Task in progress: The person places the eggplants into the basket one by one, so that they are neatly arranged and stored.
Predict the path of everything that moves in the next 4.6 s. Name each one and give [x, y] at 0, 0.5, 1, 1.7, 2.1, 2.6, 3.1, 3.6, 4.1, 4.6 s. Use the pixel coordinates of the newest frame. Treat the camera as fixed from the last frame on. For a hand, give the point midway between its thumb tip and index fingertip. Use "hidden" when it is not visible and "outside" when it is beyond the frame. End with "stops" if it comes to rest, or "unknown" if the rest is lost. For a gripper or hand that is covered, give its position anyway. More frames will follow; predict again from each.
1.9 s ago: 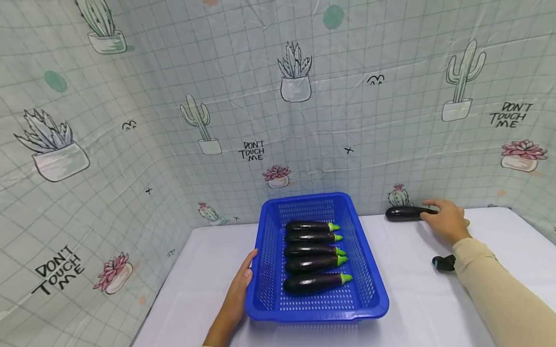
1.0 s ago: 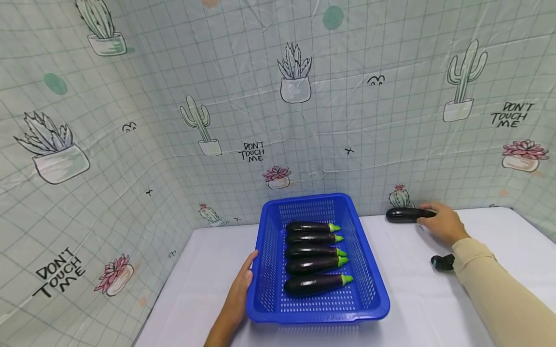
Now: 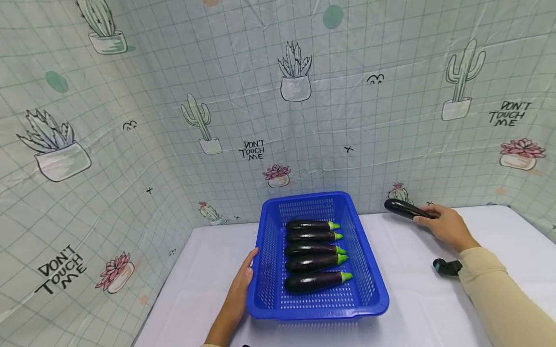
dark purple eggplant with green stem: [408, 210] [407, 211] [406, 211] [405, 213] [407, 208] [405, 206] [403, 206] [399, 204] [385, 206] [379, 207]
right hand: [416, 212] [415, 214] [416, 215] [415, 217] [417, 213] [416, 212] [414, 211] [410, 210] [399, 210] [392, 212]

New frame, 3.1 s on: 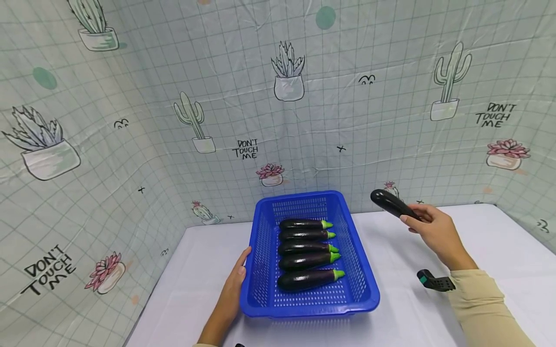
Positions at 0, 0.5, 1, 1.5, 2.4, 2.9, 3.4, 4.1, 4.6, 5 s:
dark purple eggplant with green stem: [394, 205] [390, 203] [377, 205] [371, 206] [355, 210] [346, 217] [333, 229] [323, 233] [317, 246] [315, 256]
right hand: [405, 210] [401, 209] [390, 209] [383, 211] [369, 216] [360, 221] [347, 229] [337, 230] [332, 241] [330, 247]

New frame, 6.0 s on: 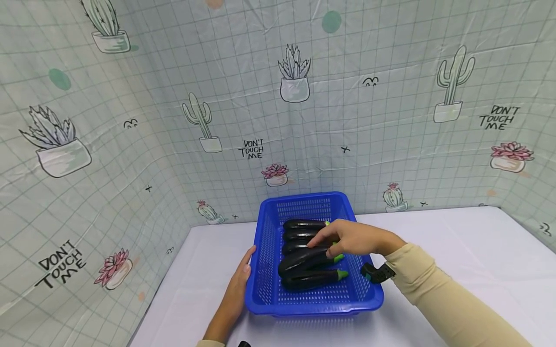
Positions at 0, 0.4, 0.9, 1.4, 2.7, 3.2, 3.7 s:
dark purple eggplant with green stem: [309, 259] [309, 273] [309, 283] [308, 286] [317, 295] stops
right hand: [318, 251] [318, 263] [317, 273] [319, 277] [324, 255] [337, 244] [354, 239]

